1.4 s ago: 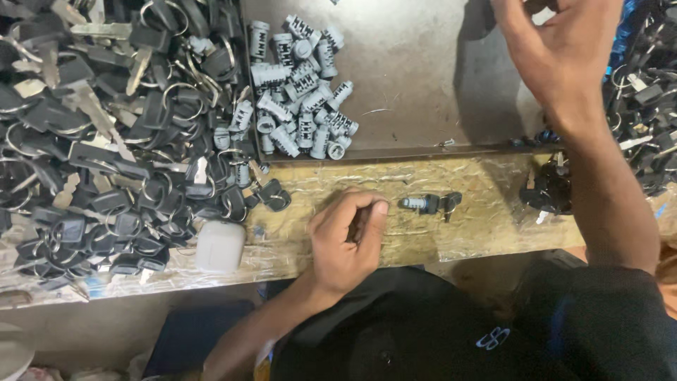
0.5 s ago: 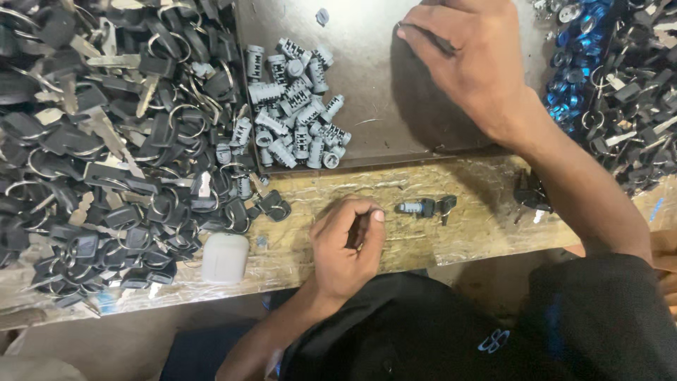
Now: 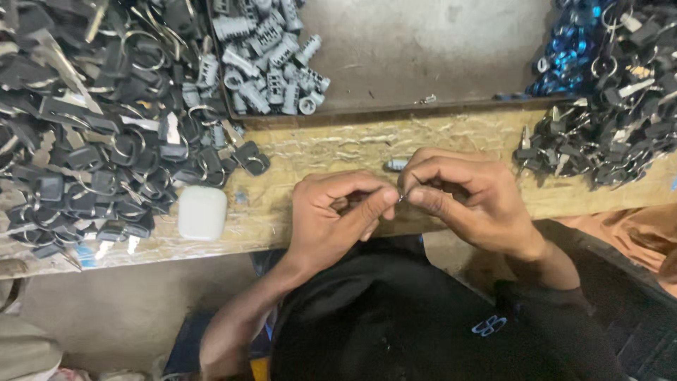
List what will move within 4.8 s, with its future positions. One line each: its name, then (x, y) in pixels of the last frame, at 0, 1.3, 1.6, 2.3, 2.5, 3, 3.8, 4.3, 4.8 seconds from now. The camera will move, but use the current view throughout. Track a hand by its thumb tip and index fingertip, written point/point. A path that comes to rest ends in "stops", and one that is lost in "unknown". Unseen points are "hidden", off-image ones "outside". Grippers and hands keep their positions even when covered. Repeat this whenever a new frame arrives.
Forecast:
grey slotted lock cylinder: (308, 50) (308, 50) (308, 50) (308, 50) (308, 50) (308, 50) (308, 50) (340, 49) (386, 195)
left hand: (387, 197)/(391, 201) (368, 186)/(367, 186) (375, 190)/(371, 191) (360, 176)/(359, 177) (354, 176)/(359, 178) (368, 206)/(374, 199) (366, 200)/(372, 192) (365, 184)/(366, 189) (365, 199)/(381, 206)
right hand: (412, 198)/(410, 193) (426, 74)/(422, 58) outside outside (370, 181)/(386, 168) (384, 206)/(399, 206) (384, 199)/(381, 188) (365, 53)/(367, 29) (396, 202)/(401, 181)

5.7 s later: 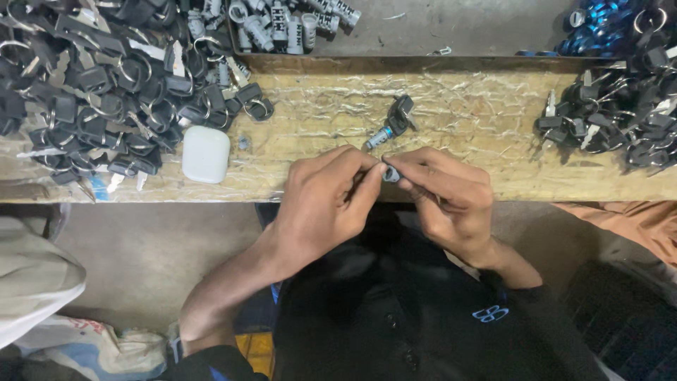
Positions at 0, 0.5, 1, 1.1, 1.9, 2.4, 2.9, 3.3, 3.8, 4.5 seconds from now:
grey slotted lock cylinder: (390, 174) (386, 163) (384, 169) (385, 165) (378, 164) (382, 162) (381, 158) (389, 154) (361, 141) (358, 132)
left hand: (378, 173)/(372, 171) (374, 166)/(366, 169) (373, 167)/(370, 173) (369, 166)/(366, 173) (357, 163)/(359, 170) (370, 165)/(365, 164) (372, 171)/(369, 154) (373, 159)/(372, 148) (346, 149)/(348, 134) (349, 140)/(347, 127)
right hand: (407, 179)/(389, 159) (418, 189)/(392, 151) (412, 183)/(383, 155) (414, 181)/(389, 151) (385, 176)/(384, 153) (392, 173)/(390, 157) (398, 165)/(395, 147) (430, 160)/(428, 129) (549, 26)/(561, 14) (531, 33)/(539, 30)

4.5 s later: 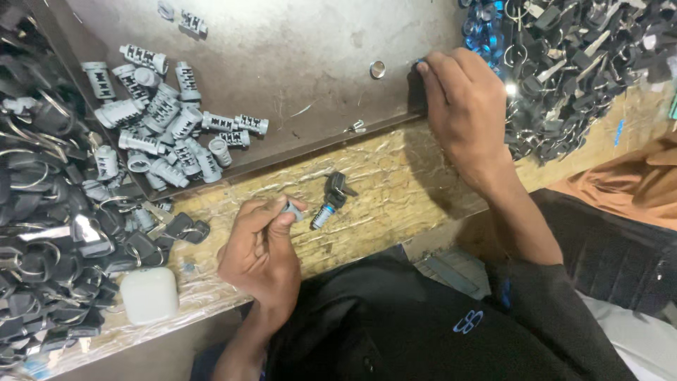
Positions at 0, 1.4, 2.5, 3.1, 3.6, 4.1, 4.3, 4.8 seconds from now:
grey slotted lock cylinder: (293, 211) (365, 281) (323, 242) (314, 263) (303, 231) (293, 199) stops
blue metal lock cap: (420, 66) (379, 267) (329, 237) (320, 264) (333, 214) (306, 195) stops
black-headed keys on a ring: hidden hidden (416, 201) (338, 266) (348, 204) (324, 188) stops
left hand: (288, 212)/(282, 202) (348, 265)/(345, 260) (314, 240)/(318, 226) (321, 249)/(318, 236) (327, 221)/(327, 199) (289, 212)/(288, 199) (335, 238)/(342, 226) (317, 215)/(312, 208)
right hand: (421, 69)/(427, 66) (359, 275)/(362, 257) (413, 205)/(415, 196) (340, 245)/(338, 238) (385, 172)/(383, 155) (427, 17)/(425, 17) (365, 204)/(357, 206) (365, 23)/(373, 28)

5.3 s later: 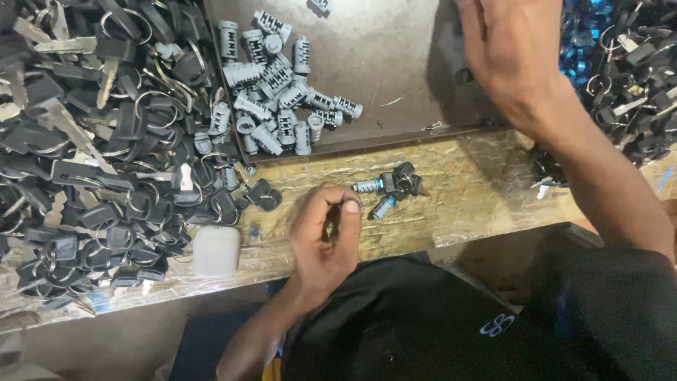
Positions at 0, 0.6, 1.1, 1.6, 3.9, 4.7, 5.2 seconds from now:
left hand: (353, 200)/(354, 203) (407, 218)/(408, 221) (405, 207)/(403, 210) (396, 208)/(391, 201) (339, 184)/(341, 185) (380, 228)/(386, 224) (381, 211)/(388, 205)
right hand: outside/(470, 8) (426, 217)/(421, 217) (418, 210)/(416, 207) (409, 198)/(411, 190) unknown

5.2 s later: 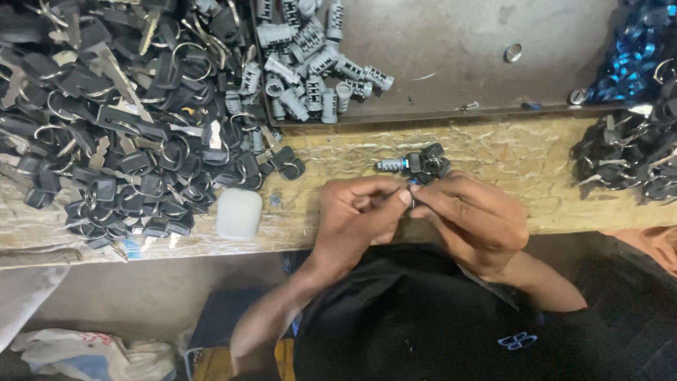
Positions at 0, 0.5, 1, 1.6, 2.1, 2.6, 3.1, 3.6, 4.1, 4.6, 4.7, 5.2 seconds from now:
grey slotted lock cylinder: (378, 77) (378, 77) (404, 146) (430, 214) (424, 220) (418, 212) (415, 236) (413, 258) (411, 278) hidden hidden hidden
blue metal lock cap: (513, 53) (513, 53) (513, 53) (513, 53) (513, 53) (513, 53) (480, 135) (452, 207) (426, 271) (430, 235) (401, 231) (408, 219)
left hand: (407, 197)/(415, 192) (406, 184)/(410, 177) (370, 187)/(379, 189) (406, 210)/(411, 219) (408, 219)/(401, 218) (406, 213)/(410, 208) outside (445, 254)/(467, 251) (394, 261)/(391, 250) (415, 233)/(415, 223) (393, 225)/(389, 215) (394, 217)/(400, 210)
right hand: (422, 207)/(419, 185) (423, 172)/(414, 152) (453, 94)/(444, 68) (434, 215)/(433, 196) (430, 219)/(426, 205) (470, 162)/(479, 145) (559, 63)/(542, 73) (544, 126)/(542, 133) (420, 281)/(432, 260) (463, 247)/(472, 234) (547, 201)/(576, 188) (514, 213)/(493, 216)

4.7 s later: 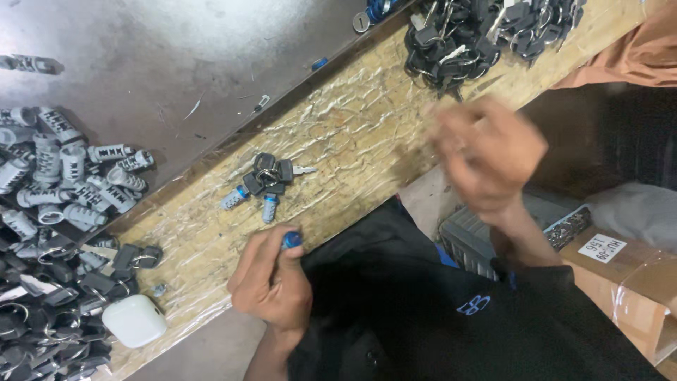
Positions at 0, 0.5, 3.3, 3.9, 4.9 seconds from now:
blue metal lock cap: (292, 240) (288, 229) (253, 172) stops
black-headed keys on a ring: hidden (372, 193) (279, 163) stops
left hand: (293, 234)/(289, 226) (289, 228)/(292, 217) (248, 202)/(246, 200) (291, 205)/(297, 205) (252, 201)/(254, 201)
right hand: (397, 134)/(407, 108) (366, 168)/(356, 180) unknown

